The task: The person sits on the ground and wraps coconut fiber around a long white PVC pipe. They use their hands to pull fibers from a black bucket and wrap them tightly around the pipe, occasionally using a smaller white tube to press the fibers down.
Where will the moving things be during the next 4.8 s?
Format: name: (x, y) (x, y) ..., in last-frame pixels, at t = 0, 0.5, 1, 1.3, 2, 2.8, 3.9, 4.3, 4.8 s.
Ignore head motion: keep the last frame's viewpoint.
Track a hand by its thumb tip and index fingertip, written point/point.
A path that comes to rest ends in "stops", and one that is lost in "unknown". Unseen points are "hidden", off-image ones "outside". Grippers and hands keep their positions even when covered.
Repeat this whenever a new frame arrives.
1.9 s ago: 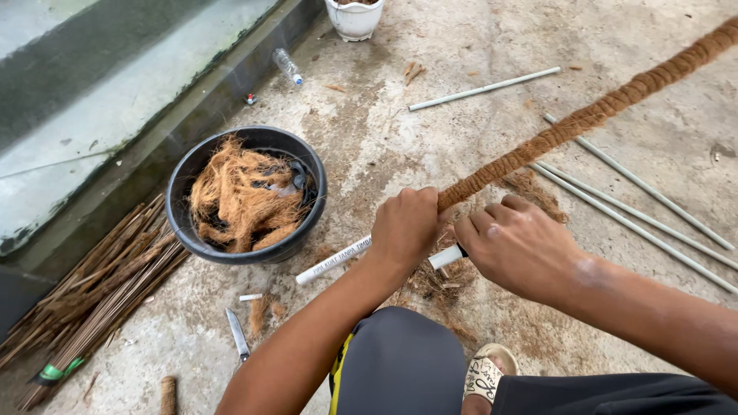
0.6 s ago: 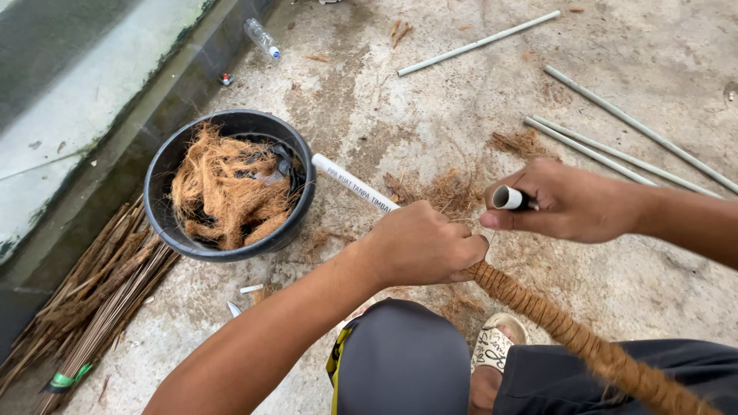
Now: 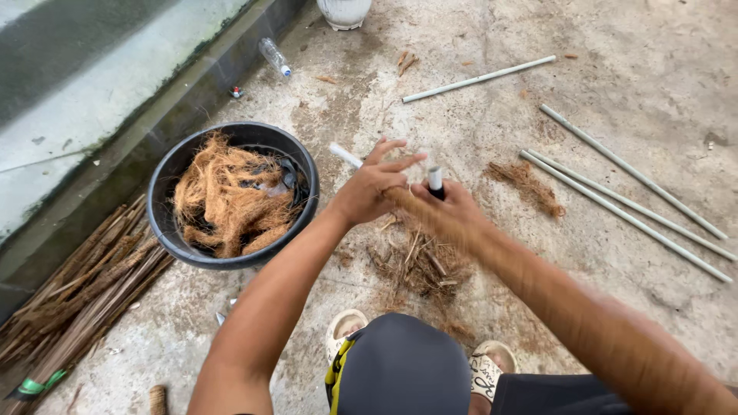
long white PVC pipe wrapped in coconut fiber: (461, 233) (400, 147) (337, 182) (402, 110) (501, 195) (504, 293) (364, 180) (403, 158) (425, 139)
short white tube with black band: (436, 184) (439, 197) (417, 229) (456, 205) (492, 160) (524, 219) (414, 228) (423, 227) (431, 214)
left hand: (419, 191)/(411, 196) (413, 209)/(408, 222) (372, 251)/(370, 266) (397, 165)/(391, 185) (462, 187)/(443, 201) (508, 227)/(476, 232) (378, 247)/(382, 260) (384, 235)/(391, 248) (403, 200)/(404, 208)
right hand: (415, 189)/(422, 205) (419, 203)/(425, 219) (402, 235)/(416, 255) (435, 207)/(438, 220) (494, 172)/(511, 177) (504, 253)/(492, 249) (399, 237)/(410, 253) (409, 232)/(428, 250) (422, 217)/(430, 226)

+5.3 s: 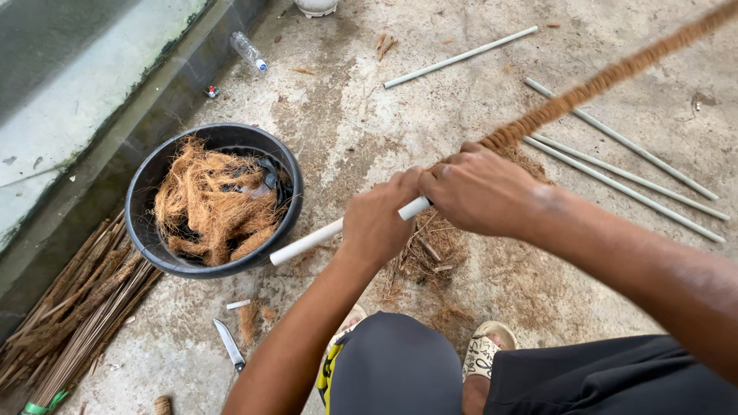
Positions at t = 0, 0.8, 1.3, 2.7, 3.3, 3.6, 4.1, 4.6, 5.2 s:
long white PVC pipe wrapped in coconut fiber: (513, 131) (519, 248) (446, 240) (454, 134) (507, 238) (458, 235) (374, 136) (379, 110) (437, 68)
short white tube with black band: (417, 206) (491, 165) (454, 176) (416, 204) (480, 128) (474, 176) hidden hidden (478, 185)
left hand: (415, 194)/(411, 184) (479, 227)/(458, 221) (414, 176)/(405, 204) (400, 175)/(386, 180) (472, 220)/(433, 213) (432, 184)/(415, 210) (354, 128)/(360, 140) (378, 146)/(382, 146) (404, 136)/(413, 149)
right hand: (433, 188)/(446, 196) (483, 193)/(493, 196) (434, 196)/(456, 209) (420, 197)/(414, 191) (459, 148)/(477, 156) (454, 190)/(457, 197) unknown

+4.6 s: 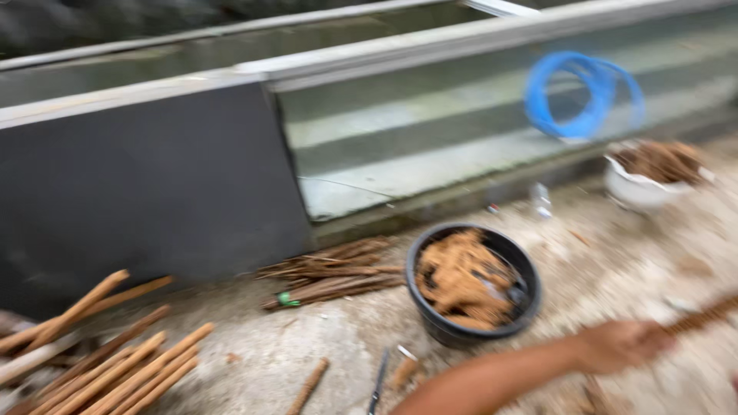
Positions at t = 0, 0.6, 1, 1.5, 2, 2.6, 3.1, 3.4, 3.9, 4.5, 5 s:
long white PVC pipe wrapped in coconut fiber: (698, 319) outside outside outside outside outside outside outside outside outside outside
left hand: (670, 347)/(670, 350) (730, 361)/(727, 381) outside/(709, 399) outside outside (691, 391)/outside (688, 402)/outside (684, 402)/(670, 401) outside (688, 406)/outside (677, 381)/(663, 408)

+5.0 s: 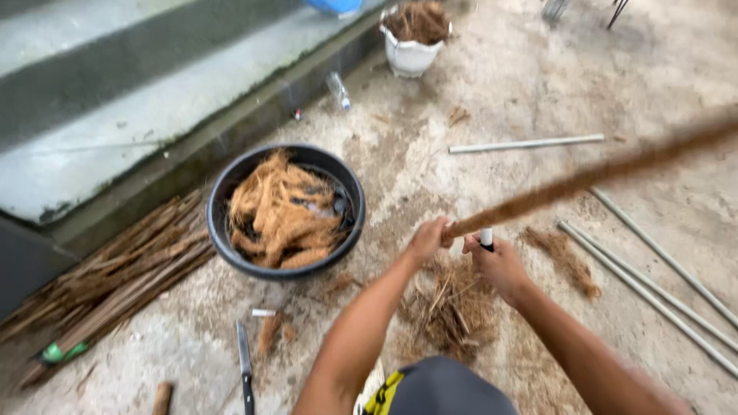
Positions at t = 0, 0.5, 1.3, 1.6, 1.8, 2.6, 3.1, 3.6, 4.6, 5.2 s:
long white PVC pipe wrapped in coconut fiber: (507, 212) (472, 158) (521, 118) (490, 150) (472, 177) (416, 198) (410, 223) (440, 213) (426, 225) (452, 252)
short white tube with black band: (487, 239) (482, 223) (535, 186) (552, 222) (554, 232) (537, 213) (552, 263) (599, 252) (525, 271) (561, 236)
left hand: (448, 217)/(446, 242) (460, 224)/(469, 236) (484, 183)/(536, 138) (520, 238)/(543, 215) (529, 270)/(538, 241) (527, 224)/(512, 214) (518, 179)/(509, 194) (522, 185)/(520, 194) (508, 193)/(502, 206) (542, 236)/(527, 262)
right hand: (467, 242)/(464, 255) (462, 223)/(459, 239) (505, 189)/(500, 204) (522, 240)/(521, 253) (530, 259)/(526, 266) (540, 224)/(546, 224) (543, 254)/(534, 255) (562, 241)/(563, 268) (519, 273)/(508, 268) (543, 243)/(543, 265)

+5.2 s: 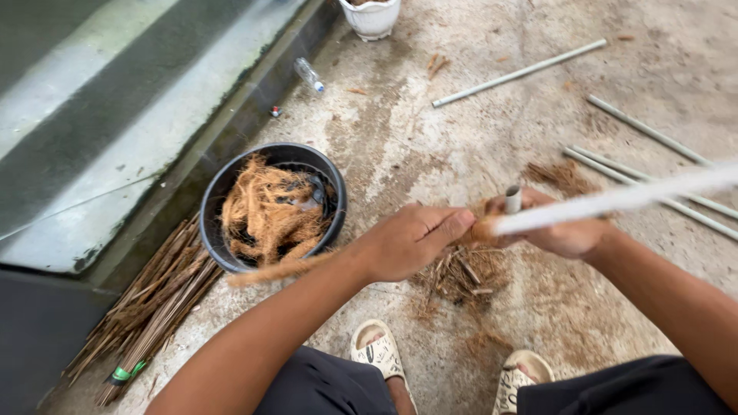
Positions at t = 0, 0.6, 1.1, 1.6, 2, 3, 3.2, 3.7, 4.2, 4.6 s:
long white PVC pipe wrapped in coconut fiber: (381, 248) (368, 239) (430, 201) (417, 232) (449, 200) (444, 183) (405, 180) (392, 189) (423, 183) (424, 179)
short white tube with black band: (512, 201) (493, 242) (499, 202) (500, 171) (511, 163) (450, 149) (441, 147) (433, 153) (467, 143) (466, 138)
thick strip of coconut fiber: hidden hidden hidden hidden hidden (231, 205) (221, 202) (194, 190) (193, 130) (230, 233)
left hand: (468, 215)/(470, 240) (482, 272)/(459, 278) (451, 173)/(458, 183) (449, 153)/(431, 207) (375, 141)/(415, 170) (234, 226)/(223, 230) (220, 219)/(217, 226) (190, 192)/(178, 188) (181, 131)/(176, 127) (212, 223)/(206, 222)
right hand: (491, 213)/(499, 236) (487, 263)/(487, 269) (471, 209)/(481, 230) (458, 179)/(444, 189) (467, 175)/(458, 187) (429, 148)/(425, 155) (409, 154)/(405, 161) (402, 166)/(395, 165) (431, 153)/(442, 165) (431, 149)/(433, 155)

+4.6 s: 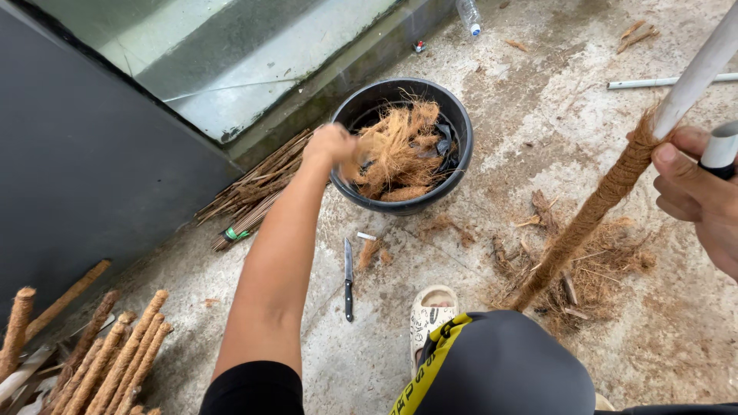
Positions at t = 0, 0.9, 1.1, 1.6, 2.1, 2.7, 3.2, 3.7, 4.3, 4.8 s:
long white PVC pipe wrapped in coconut fiber: (619, 181) (583, 158) (559, 151) (562, 157) (574, 162) (549, 158) (579, 166) (576, 159) (536, 153) (565, 136)
short white tube with black band: (721, 152) (655, 137) (626, 128) (631, 126) (647, 130) (613, 124) (653, 130) (639, 131) (590, 115) (632, 101)
thick strip of coconut fiber: (360, 156) (380, 86) (378, 45) (342, 103) (342, 103) (346, 97) (365, 109) stops
wispy tuft of coconut fiber: hidden hidden hidden hidden hidden hidden (396, 132) (399, 124) (340, 78) (435, 32)
left hand: (351, 141)/(345, 138) (378, 87)/(376, 88) (362, 73)/(364, 65) (393, 178)/(394, 160) (385, 148)/(379, 143) (345, 104)/(340, 99) (395, 165)/(393, 148) (384, 138)/(378, 134) (341, 77)/(347, 92) (435, 33)/(431, 24)
right hand: (655, 149)/(648, 157) (609, 141)/(601, 150) (587, 133)/(579, 147) (586, 134)/(581, 144) (602, 138)/(592, 142) (572, 133)/(561, 141) (606, 135)/(601, 149) (597, 138)/(592, 147) (550, 128)/(537, 138) (584, 109)/(563, 118)

